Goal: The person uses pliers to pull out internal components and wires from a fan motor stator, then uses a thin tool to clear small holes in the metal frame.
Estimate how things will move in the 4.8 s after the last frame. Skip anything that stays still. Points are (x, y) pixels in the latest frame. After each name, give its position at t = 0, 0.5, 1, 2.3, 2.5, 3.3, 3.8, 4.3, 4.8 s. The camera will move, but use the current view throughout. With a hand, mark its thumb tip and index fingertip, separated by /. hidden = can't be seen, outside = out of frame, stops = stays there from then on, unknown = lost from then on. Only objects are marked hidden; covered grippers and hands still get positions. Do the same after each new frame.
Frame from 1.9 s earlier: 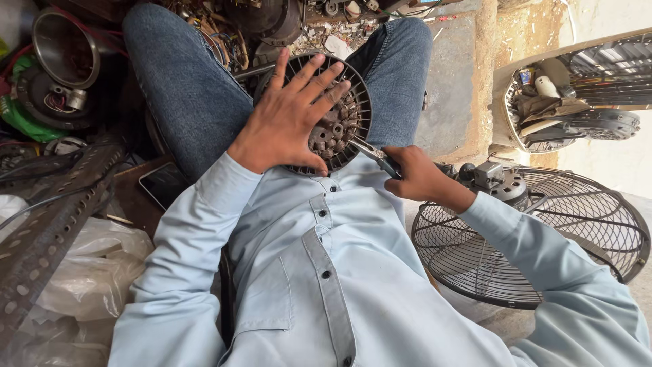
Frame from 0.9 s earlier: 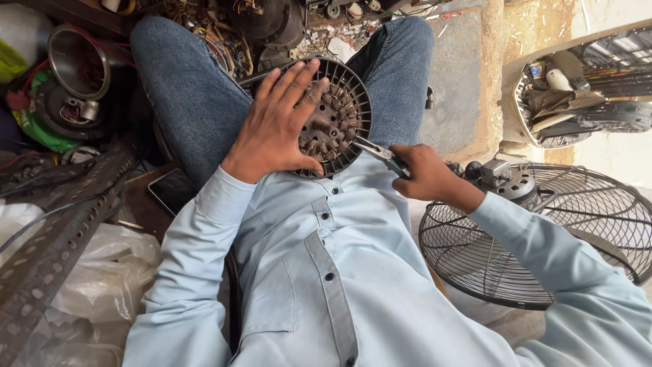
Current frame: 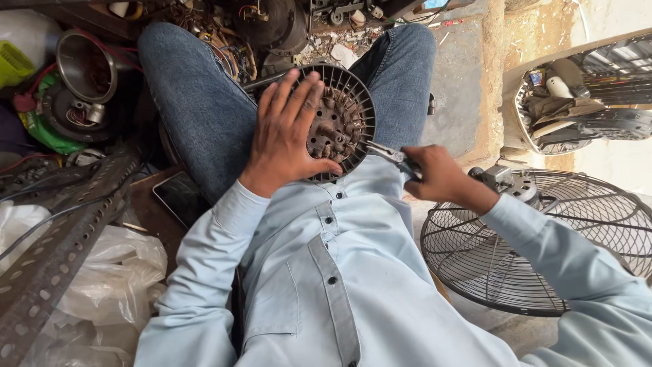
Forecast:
metal pliers with dark handles: (393, 156) (376, 148) (391, 161) (385, 166) (385, 167) (363, 156) (389, 151) (377, 152) (381, 146)
left hand: (345, 171)/(316, 79) (343, 174)/(340, 87) (340, 178)/(326, 82) (330, 190)/(348, 100) (328, 187)/(346, 99) (336, 177)/(334, 91) (342, 185)/(323, 89) (332, 179)/(344, 88) (338, 170)/(328, 85)
right hand: (409, 181)/(410, 166) (391, 155)/(394, 142) (405, 186)/(407, 173) (398, 191)/(396, 181) (397, 192)/(397, 181) (386, 173)/(386, 157) (406, 180)/(404, 159) (392, 176)/(394, 156) (398, 158)/(400, 141)

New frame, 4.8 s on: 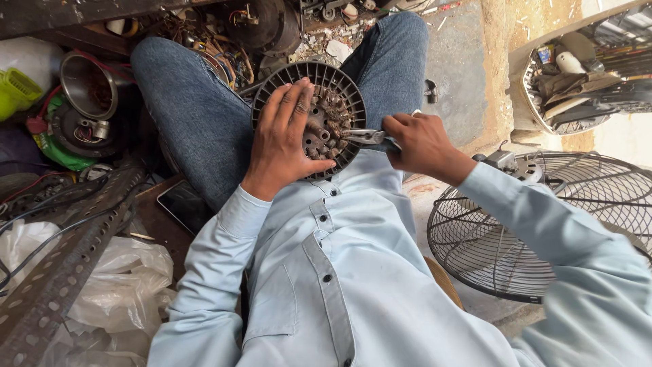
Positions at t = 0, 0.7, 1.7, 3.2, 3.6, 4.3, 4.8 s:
metal pliers with dark handles: (376, 139) (382, 133) (373, 136) (385, 147) (371, 149) (366, 139) (386, 152)
fan motor stator in round black vented housing: (309, 120) (311, 118) (310, 109) (305, 105) (309, 110) (304, 123) (303, 123)
left hand: (332, 168)/(311, 84) (338, 164)/(307, 86) (335, 158)/(310, 84) (336, 157)/(301, 81) (323, 170)/(337, 84) (330, 164)/(321, 90) (327, 185)/(328, 91)
right hand: (395, 149)/(394, 132) (403, 147)/(402, 126) (394, 155)/(387, 137) (404, 166)/(400, 147) (385, 176)/(378, 149) (382, 148)/(379, 131) (402, 177)/(391, 155)

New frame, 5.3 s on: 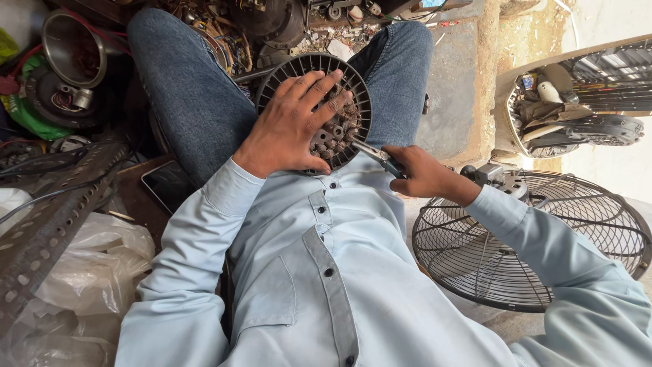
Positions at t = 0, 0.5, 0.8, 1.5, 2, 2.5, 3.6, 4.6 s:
metal pliers with dark handles: (381, 156) (368, 153) (375, 145) (382, 127) (375, 124) (380, 127) (389, 132) (373, 146)
left hand: (329, 175)/(350, 91) (332, 160)/(349, 87) (335, 159)/(344, 82) (335, 154)/(342, 80) (334, 155)/(349, 85) (333, 156)/(350, 88) (335, 154)/(345, 88) (336, 152)/(344, 91)
right hand: (395, 184)/(384, 164) (377, 170)/(380, 153) (392, 156)/(393, 140) (395, 152)/(399, 123) (391, 145)/(390, 110) (400, 155)/(395, 129) (409, 161)/(409, 139) (383, 171)/(387, 146)

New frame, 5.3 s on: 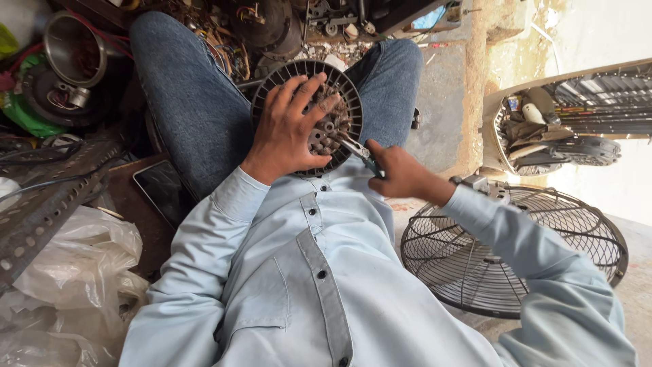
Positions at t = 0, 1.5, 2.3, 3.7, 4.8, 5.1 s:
left hand: (329, 155)/(337, 94) (317, 168)/(337, 98) (318, 181)/(317, 86) (323, 166)/(313, 87) stops
right hand: (374, 179)/(371, 156) (379, 161)/(381, 145) (383, 166)/(389, 143) (374, 174)/(377, 160) (370, 185)/(378, 168) (370, 190)/(371, 169)

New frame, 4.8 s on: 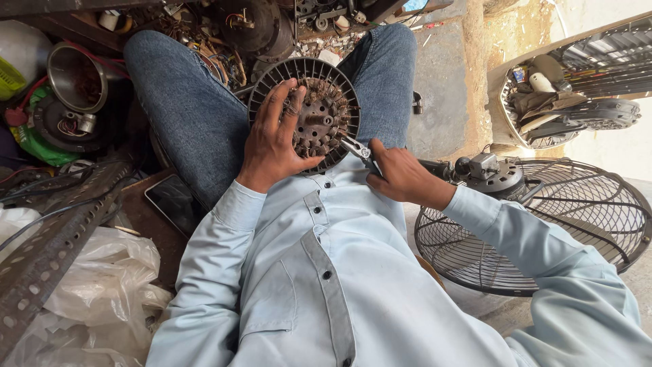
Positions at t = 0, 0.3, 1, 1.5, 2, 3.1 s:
metal pliers with dark handles: (364, 154) (365, 156) (347, 168) (364, 160) (355, 165) (361, 165)
fan motor stator in round black vented housing: (305, 116) (305, 119) (299, 136) (302, 125) (299, 123) (285, 140)
left hand: (322, 159)/(303, 85) (321, 162)/(301, 87) (304, 173)/(290, 100) (321, 177)/(288, 97) (317, 176)/(298, 93) (274, 173)/(197, 82)
right hand: (372, 176)/(379, 157) (373, 181)/(372, 159) (355, 194)/(353, 180) (376, 188)/(369, 161) (364, 189)/(361, 168) (373, 185)/(378, 164)

